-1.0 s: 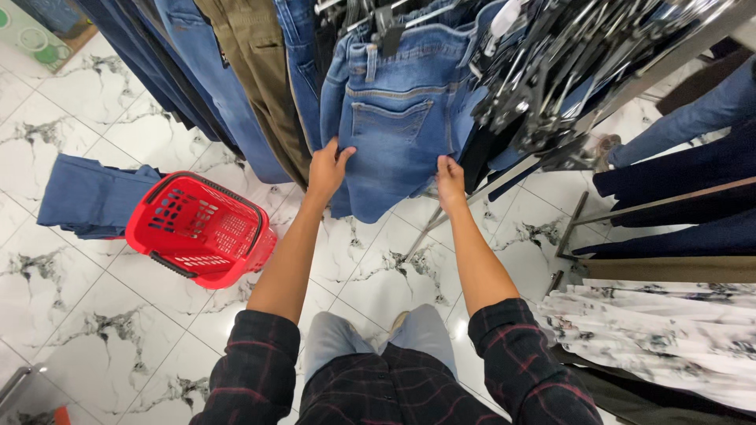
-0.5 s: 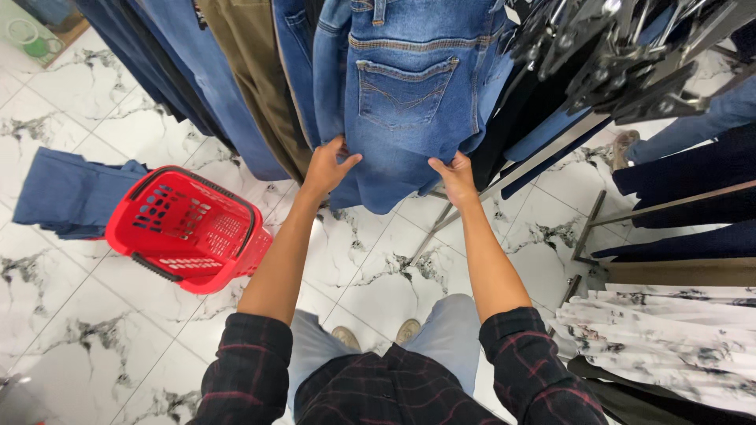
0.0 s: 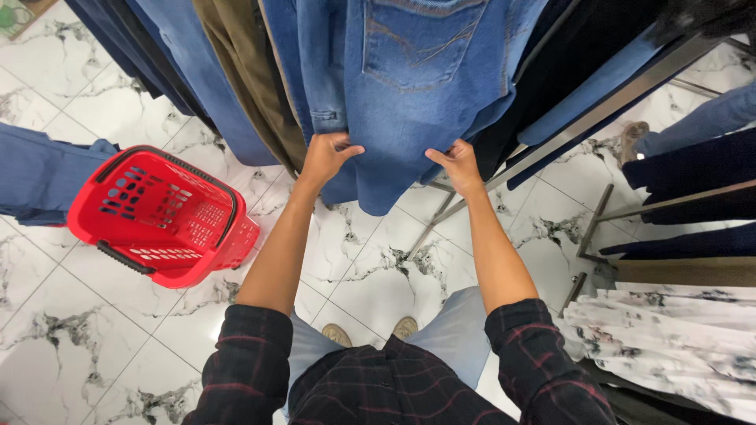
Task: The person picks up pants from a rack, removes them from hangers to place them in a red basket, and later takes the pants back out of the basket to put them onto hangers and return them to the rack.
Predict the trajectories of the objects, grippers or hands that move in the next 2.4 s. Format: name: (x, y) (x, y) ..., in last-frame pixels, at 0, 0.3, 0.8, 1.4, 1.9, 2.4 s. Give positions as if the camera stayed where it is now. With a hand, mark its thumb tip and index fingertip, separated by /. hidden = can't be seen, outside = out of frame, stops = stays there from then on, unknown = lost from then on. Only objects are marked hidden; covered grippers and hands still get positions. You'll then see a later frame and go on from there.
blue denim jeans: (413, 92) (405, 96) (401, 106) (397, 134) (397, 139) (391, 150)
left hand: (365, 149)/(362, 141) (358, 161)/(353, 156) (358, 174)/(356, 171) (360, 189)/(357, 184) (362, 200)/(359, 194) (360, 211)/(358, 203)
right hand: (427, 154)/(433, 140) (414, 162)/(419, 147) (408, 178)/(413, 162) (399, 193)/(404, 178) (398, 202)/(402, 192) (387, 216)/(390, 206)

